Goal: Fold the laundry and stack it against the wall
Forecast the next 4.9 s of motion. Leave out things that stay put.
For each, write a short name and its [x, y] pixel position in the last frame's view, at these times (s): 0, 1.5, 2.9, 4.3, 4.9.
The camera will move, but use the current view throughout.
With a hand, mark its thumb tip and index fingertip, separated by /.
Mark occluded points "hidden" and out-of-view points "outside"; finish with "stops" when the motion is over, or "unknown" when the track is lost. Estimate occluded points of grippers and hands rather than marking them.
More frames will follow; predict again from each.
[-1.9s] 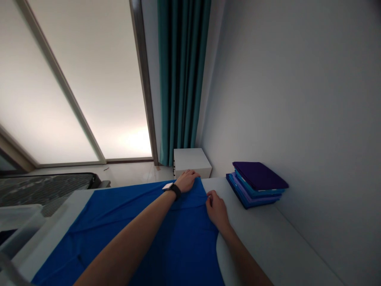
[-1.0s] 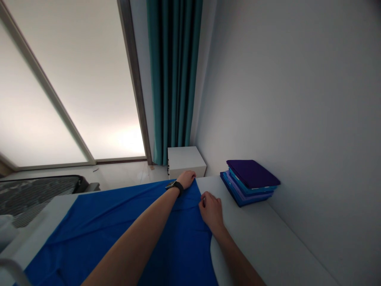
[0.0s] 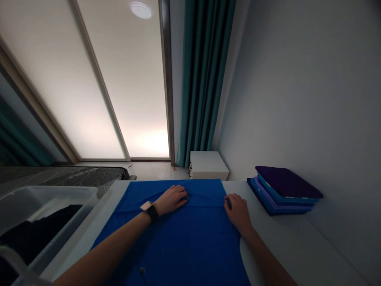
left hand: [186, 201]/[187, 201] [151, 207]/[151, 210] [145, 210]/[147, 210] stops
right hand: [228, 201]/[225, 202] [200, 198]/[199, 202] [221, 204]/[218, 205] [229, 199]/[231, 203] [227, 199]/[226, 198]

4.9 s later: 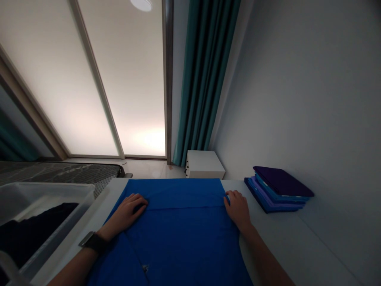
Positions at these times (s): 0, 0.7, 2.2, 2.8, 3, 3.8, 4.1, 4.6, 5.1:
left hand: [146, 207]/[147, 207] [145, 207]/[147, 208] [143, 191]/[139, 182] [145, 188]/[141, 179] [146, 188]/[140, 179] [146, 188]/[142, 179] [164, 189]/[161, 179] [196, 194]/[193, 183] [194, 194]/[192, 182]
right hand: [226, 197]/[225, 196] [178, 198]/[179, 187] [175, 197]/[182, 185] [179, 197]/[187, 185] [190, 188]/[193, 181] [207, 189]/[213, 181] unknown

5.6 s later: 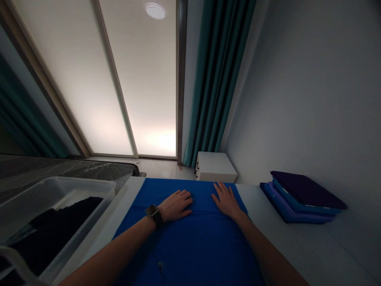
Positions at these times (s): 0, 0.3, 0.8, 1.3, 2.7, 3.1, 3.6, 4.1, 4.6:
left hand: [191, 211]/[191, 206] [178, 210]/[179, 208] [166, 205]/[168, 208] [181, 204]/[180, 206] [137, 203]/[143, 205] [136, 205]/[140, 208] [166, 202]/[172, 192] [185, 199]/[184, 186] [160, 191]/[156, 182]
right hand: [212, 196]/[214, 186] [212, 212]/[209, 211] [213, 203]/[211, 207] [211, 201]/[210, 204] [238, 210]/[232, 211] [242, 212]/[236, 214] [219, 201]/[215, 194] [198, 194]/[202, 184] [197, 194]/[202, 184]

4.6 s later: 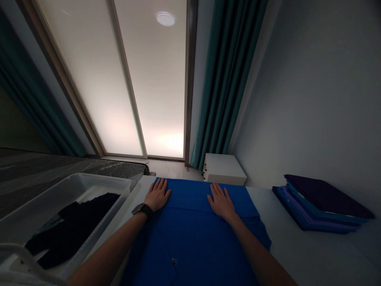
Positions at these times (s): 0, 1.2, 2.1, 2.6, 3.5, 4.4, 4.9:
left hand: [171, 190]/[167, 181] [171, 187]/[166, 178] [171, 187]/[167, 179] [155, 179]/[158, 178] [160, 178]/[162, 178] [169, 209]/[173, 207] [171, 208]/[173, 207]
right hand: [207, 194]/[212, 184] [231, 194]/[237, 186] [202, 199]/[206, 188] [203, 200]/[206, 189] [203, 200]/[205, 190] [204, 199]/[206, 190] [240, 189]/[237, 184]

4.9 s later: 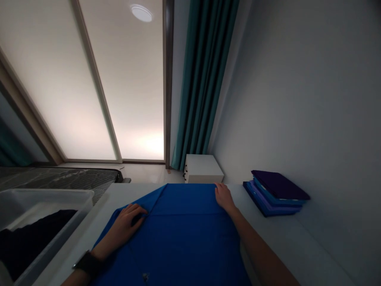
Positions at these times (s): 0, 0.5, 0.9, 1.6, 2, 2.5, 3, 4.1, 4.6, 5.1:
blue T-shirt: [171, 241] [171, 236] [171, 237] [175, 243] [175, 245] [175, 268] outside [178, 260] stops
left hand: [144, 217]/[147, 216] [144, 217]/[147, 215] [144, 216]/[147, 214] [128, 185]/[129, 183] [123, 184]/[123, 183] [109, 195]/[108, 193] [86, 268]/[91, 259] [114, 236]/[121, 229] [107, 234]/[112, 229] [106, 237]/[110, 233]
right hand: [216, 188]/[214, 183] [220, 185]/[219, 184] [221, 186]/[219, 185] [223, 184]/[224, 182] [227, 186]/[229, 184] [238, 198]/[240, 195] [252, 249]/[247, 246] [226, 219]/[224, 218] [236, 220]/[230, 214] [237, 225]/[230, 222]

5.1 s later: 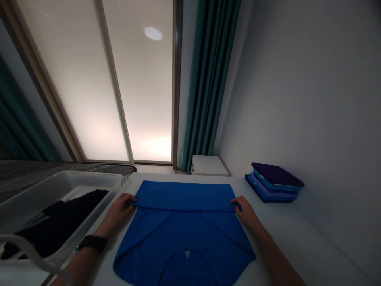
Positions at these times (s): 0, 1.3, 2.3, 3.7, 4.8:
blue T-shirt: [186, 227] [190, 225] [190, 215] stops
left hand: [134, 205]/[135, 203] [134, 200]/[136, 199] [136, 187]/[140, 185] [142, 182]/[145, 181] [144, 182]/[145, 181]
right hand: [237, 206]/[231, 204] [140, 202]/[140, 199] [157, 176]/[157, 179] [140, 199]/[139, 200] [140, 205]/[136, 203]

